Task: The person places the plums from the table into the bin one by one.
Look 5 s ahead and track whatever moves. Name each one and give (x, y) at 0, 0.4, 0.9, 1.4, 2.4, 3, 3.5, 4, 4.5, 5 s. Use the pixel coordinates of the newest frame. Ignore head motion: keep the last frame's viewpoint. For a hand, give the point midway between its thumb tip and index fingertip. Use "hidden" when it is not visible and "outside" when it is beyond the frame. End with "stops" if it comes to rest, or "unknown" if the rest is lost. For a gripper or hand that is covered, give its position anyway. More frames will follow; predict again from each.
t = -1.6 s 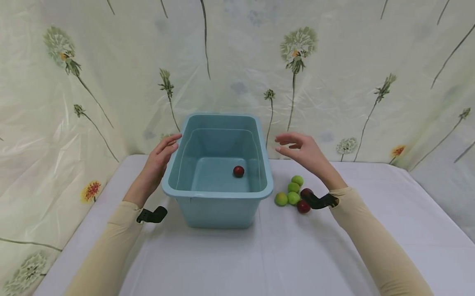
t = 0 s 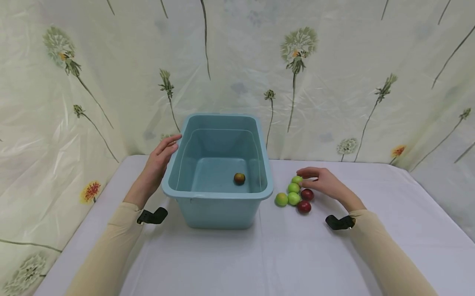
green plum: (297, 181) (297, 181) (298, 178) (296, 173) (284, 161) (282, 154) (283, 144) (279, 136) (267, 127) (247, 125)
right hand: (305, 177) (303, 179) (304, 176) (302, 171) (291, 161) (290, 154) (291, 144) (288, 135) (276, 127) (257, 126)

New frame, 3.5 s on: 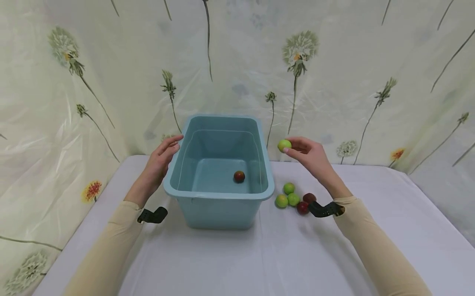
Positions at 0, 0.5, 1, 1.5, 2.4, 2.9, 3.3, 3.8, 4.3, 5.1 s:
green plum: (284, 146) (280, 137) (268, 129) (249, 126) (222, 143) (221, 154) hidden hidden hidden hidden
right hand: (292, 146) (289, 137) (277, 129) (259, 127) (230, 144) (231, 146) (235, 145) (247, 141) (267, 139) (289, 156)

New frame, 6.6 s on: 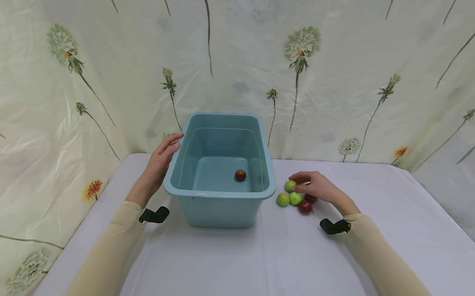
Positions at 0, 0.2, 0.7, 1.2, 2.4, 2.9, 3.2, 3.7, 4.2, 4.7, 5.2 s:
green plum: (290, 186) (290, 186) (291, 181) (290, 174) (290, 155) (285, 145) (279, 136) (265, 130) (250, 130) (236, 140) (230, 147)
right hand: (297, 183) (297, 183) (299, 179) (297, 173) (300, 153) (296, 143) (289, 135) (277, 129) (263, 130) (248, 140) (240, 149)

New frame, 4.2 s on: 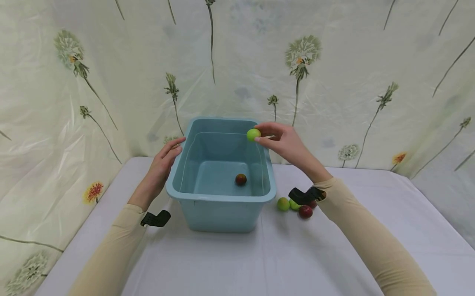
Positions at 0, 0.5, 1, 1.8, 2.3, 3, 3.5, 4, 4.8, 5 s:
green plum: (253, 135) (240, 144) (233, 151) (231, 173) stops
right hand: (264, 135) (249, 145) (241, 153) (243, 152) (258, 147) (284, 149) (301, 164) (312, 177) (316, 197) (316, 198)

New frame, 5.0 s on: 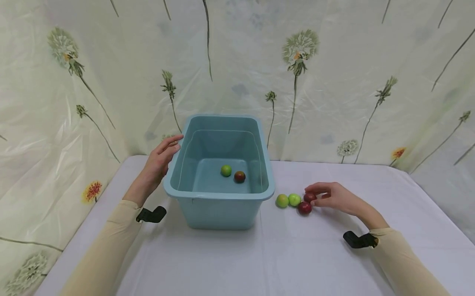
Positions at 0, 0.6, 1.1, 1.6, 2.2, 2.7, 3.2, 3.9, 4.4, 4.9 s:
dark red plum: (310, 197) (310, 197) (308, 190) (302, 180) (294, 168) (288, 155) (283, 145) (274, 135) (262, 129) (244, 131)
right hand: (315, 195) (315, 195) (313, 188) (306, 178) (301, 167) (295, 154) (291, 144) (282, 135) (271, 130) (252, 132)

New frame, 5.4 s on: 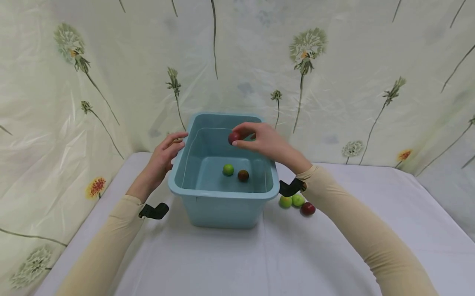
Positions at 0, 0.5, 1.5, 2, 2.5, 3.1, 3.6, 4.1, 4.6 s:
dark red plum: (235, 138) (231, 147) (250, 185) stops
right hand: (242, 140) (239, 149) (241, 146) (253, 143) (276, 141) (293, 153) (303, 167) (309, 180) (312, 195)

